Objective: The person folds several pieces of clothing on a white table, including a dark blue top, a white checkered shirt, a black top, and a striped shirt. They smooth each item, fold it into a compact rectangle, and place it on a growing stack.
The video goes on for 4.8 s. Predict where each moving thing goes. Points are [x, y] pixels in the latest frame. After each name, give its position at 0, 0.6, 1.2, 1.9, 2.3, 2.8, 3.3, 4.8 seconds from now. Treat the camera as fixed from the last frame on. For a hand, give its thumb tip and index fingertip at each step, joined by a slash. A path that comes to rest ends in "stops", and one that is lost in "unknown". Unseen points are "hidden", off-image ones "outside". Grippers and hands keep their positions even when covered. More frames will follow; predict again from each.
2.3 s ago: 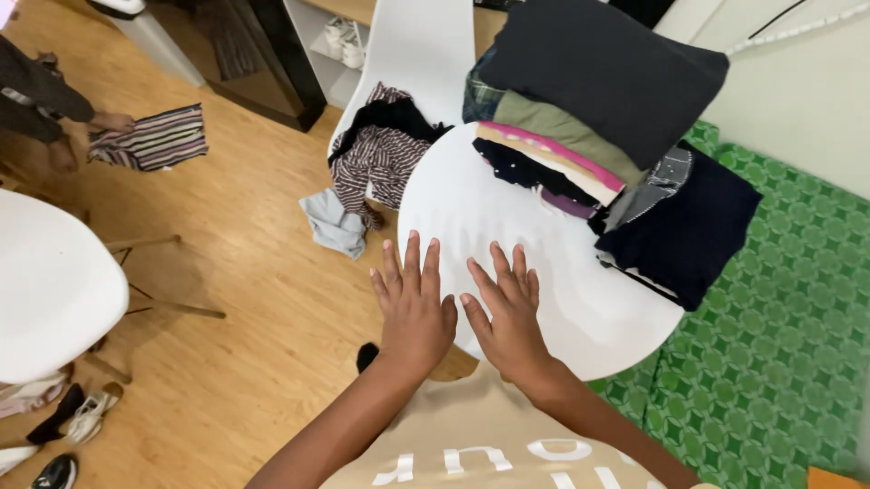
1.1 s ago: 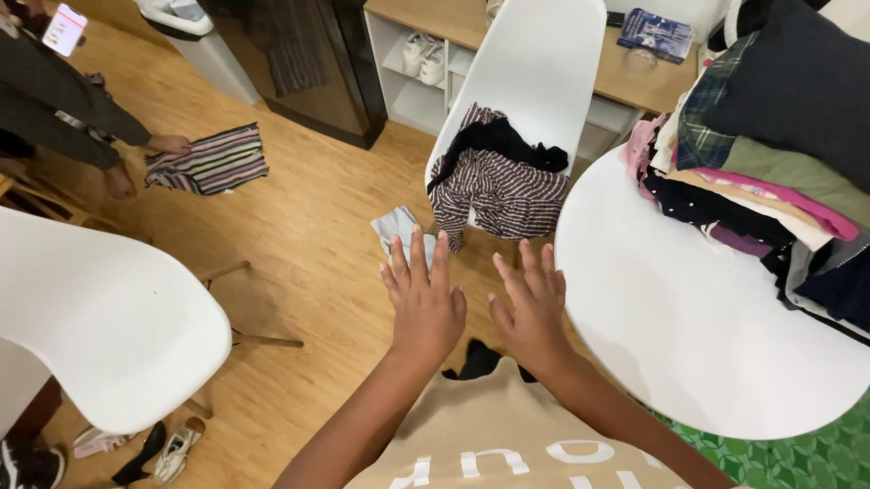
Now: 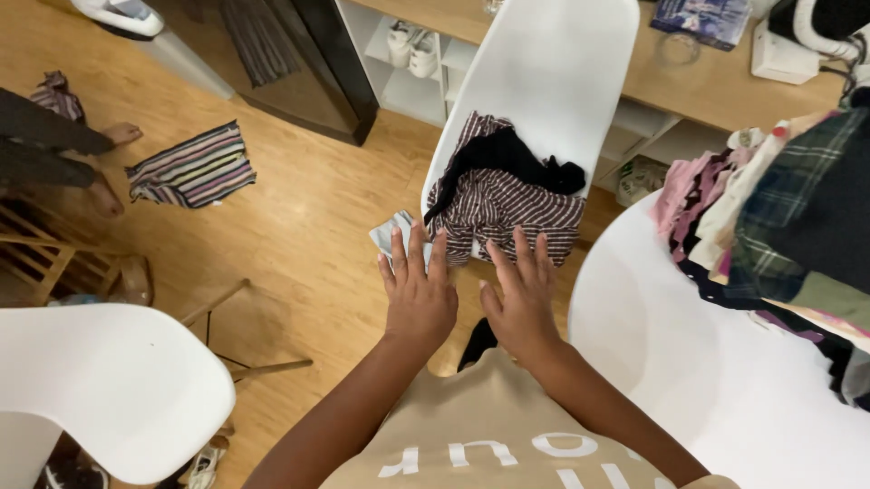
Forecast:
white checkered shirt: [394, 234] [394, 234] [394, 234] [394, 234] [394, 234] [393, 237] [408, 271] [462, 294]
left hand: [449, 288]/[439, 231] [396, 274]/[383, 232] [398, 276]/[385, 252] [395, 260]/[393, 248] [403, 264]/[403, 254] [387, 254]/[394, 255] [399, 267]/[413, 284] [460, 347]/[472, 341]
right hand: [483, 285]/[489, 245] [438, 279]/[437, 252] [437, 273]/[433, 259] [421, 269]/[422, 256] [422, 267]/[420, 260] [400, 258]/[394, 254] [417, 303]/[413, 307] [489, 382]/[517, 346]

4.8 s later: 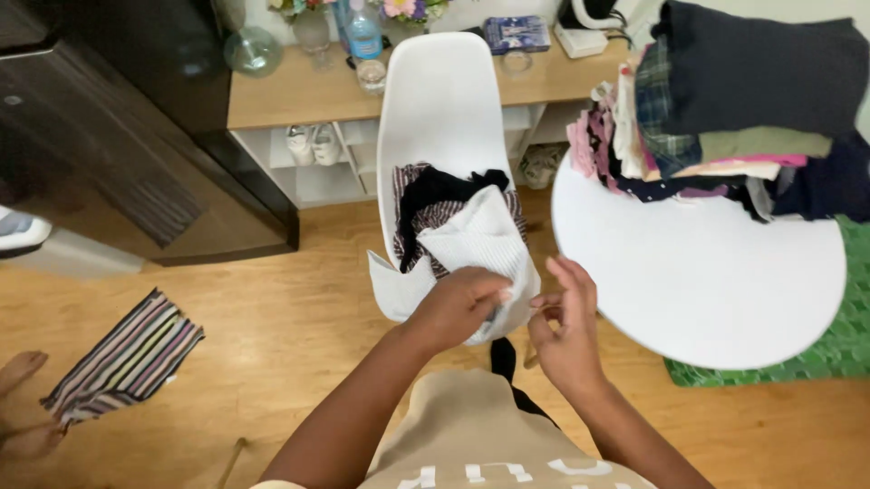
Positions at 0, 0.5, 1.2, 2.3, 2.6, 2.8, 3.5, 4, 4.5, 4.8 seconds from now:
white checkered shirt: [473, 255] [532, 373] [703, 369] [787, 402] [727, 396] [705, 378] [681, 341] [704, 286] [637, 279] [635, 279]
left hand: [502, 297]/[508, 286] [569, 341]/[554, 331] [623, 354]/[641, 338] [694, 362]/[699, 351] [635, 360]/[619, 347] [605, 338]/[594, 327] [596, 284]/[601, 261] [652, 238]/[610, 179] [619, 323]/[608, 284] [626, 295]/[614, 258]
right hand: [542, 316]/[546, 268] [586, 347]/[587, 337] outside outside outside outside outside outside [682, 337]/[694, 311] [688, 308]/[699, 287]

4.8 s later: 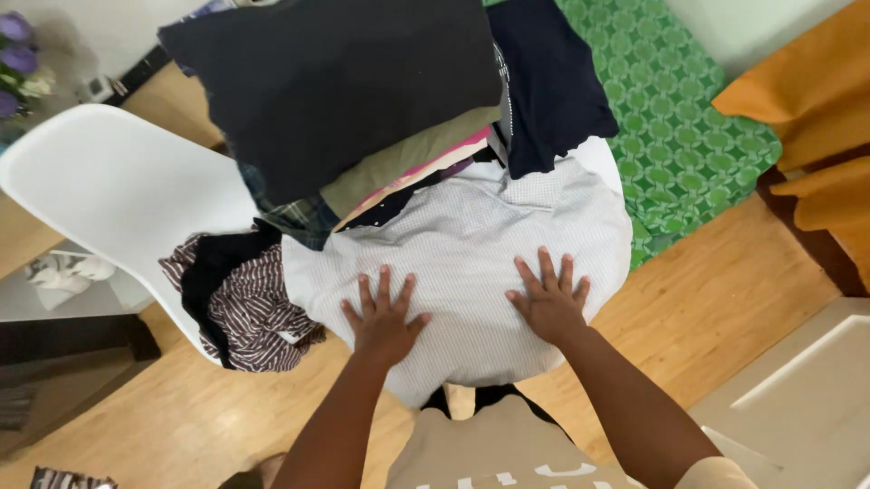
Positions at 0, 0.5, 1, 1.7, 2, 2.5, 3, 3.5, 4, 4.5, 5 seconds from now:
white checkered shirt: [465, 272] [474, 252] [478, 243] [475, 242] [468, 251] [467, 265] [471, 275] [467, 265] [463, 261] [462, 266] [467, 267]
left hand: [431, 321]/[411, 279] [419, 246]/[396, 225] [434, 254]/[402, 231] [470, 319]/[465, 292] [453, 320]/[456, 307] [419, 358]/[421, 334] [387, 401]/[403, 382] [344, 370]/[349, 350] [318, 330]/[305, 310] [467, 340]/[454, 307] [399, 338]/[385, 317]
right hand: [510, 297]/[520, 264] [508, 250]/[508, 213] [509, 236]/[508, 207] [521, 250]/[514, 216] [532, 318]/[505, 293] [612, 306]/[588, 277] [643, 330]/[625, 322] [658, 266]/[648, 267] [642, 217]/[644, 222] [497, 303]/[499, 269] [537, 290]/[549, 255]

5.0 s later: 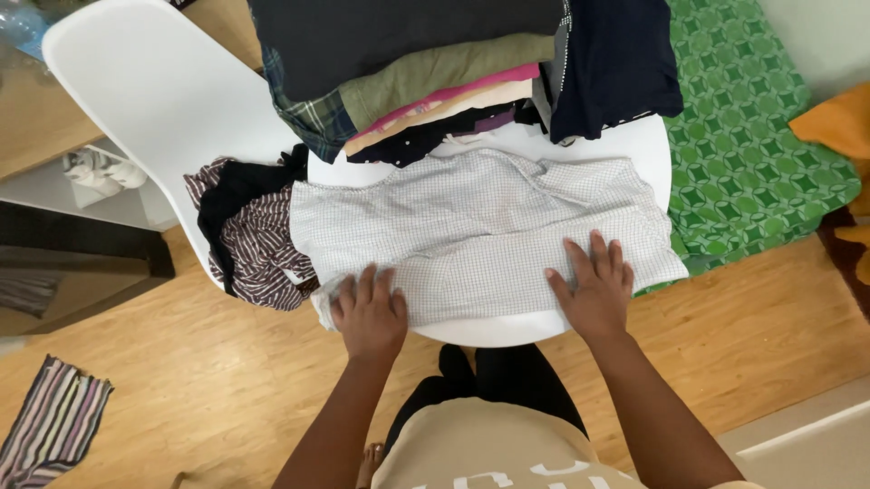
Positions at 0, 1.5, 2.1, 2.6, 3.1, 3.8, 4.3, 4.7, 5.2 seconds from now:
white checkered shirt: [478, 238] [482, 250] [484, 237] [488, 247] [485, 248] [504, 251] [493, 248] stops
left hand: [398, 294]/[388, 271] [484, 307]/[504, 297] [457, 283]/[453, 255] [461, 289]/[456, 258] [371, 301]/[339, 282] [392, 334]/[369, 332] [332, 314]/[342, 305] [318, 319]/[323, 319] [448, 308]/[434, 276]
right hand: [546, 275]/[566, 242] [570, 227]/[564, 205] [538, 252]/[541, 226] [551, 257]/[564, 230] [552, 261]/[565, 233] [485, 285]/[480, 256] [456, 298]/[449, 270] stops

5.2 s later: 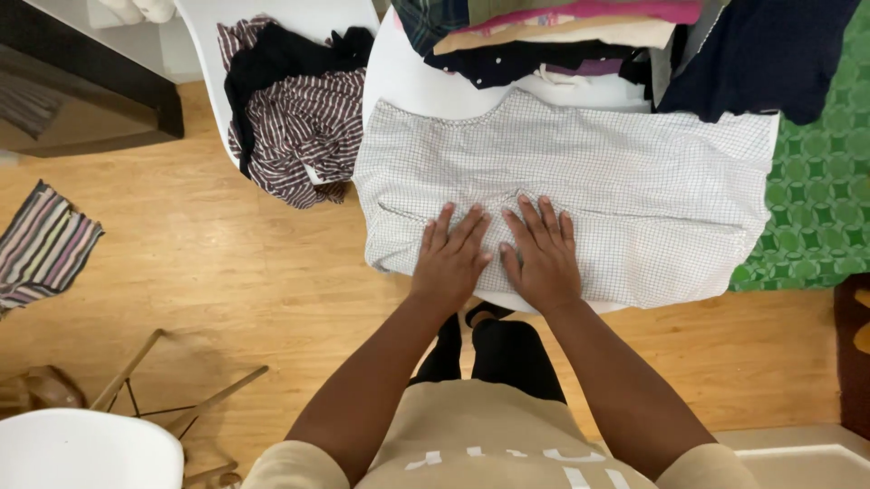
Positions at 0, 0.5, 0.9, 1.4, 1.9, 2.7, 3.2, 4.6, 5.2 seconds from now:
white checkered shirt: [560, 201] [551, 210] [551, 205] [543, 211] [539, 208] [534, 213] [534, 215] [558, 239] [556, 243]
left hand: [491, 255]/[485, 217] [485, 269]/[483, 225] [466, 251]/[468, 206] [454, 254]/[458, 212] [444, 254]/[452, 214] [473, 239]/[467, 203] [422, 168]/[417, 148] [435, 219]/[435, 208] [422, 247]/[432, 234]
right hand: [503, 246]/[508, 213] [556, 273]/[576, 235] [599, 300]/[617, 264] [630, 301]/[639, 267] [681, 273]/[680, 253] [674, 185]/[711, 170] [684, 192]/[680, 188] [726, 229]/[729, 223] [699, 272]/[695, 269]

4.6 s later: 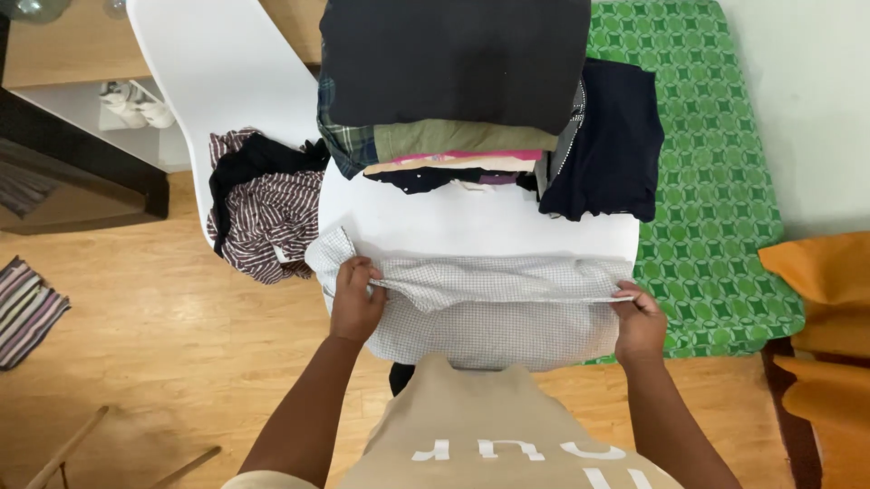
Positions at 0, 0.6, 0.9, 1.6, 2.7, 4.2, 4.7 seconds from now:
white checkered shirt: [478, 306] [482, 309] [482, 310] [477, 314] [469, 304] [568, 298] [481, 291]
left hand: [374, 286]/[373, 277] [363, 310]/[372, 299] [364, 299]/[373, 279] [435, 338]/[430, 296] [436, 316]/[436, 272] [415, 290]/[423, 281] [404, 264]/[418, 275]
right hand: [616, 300]/[616, 295] [607, 337]/[603, 334] [625, 333]/[623, 328] [545, 307]/[554, 282] [575, 304]/[618, 290] [750, 282]/[745, 271] [548, 304]/[533, 276]

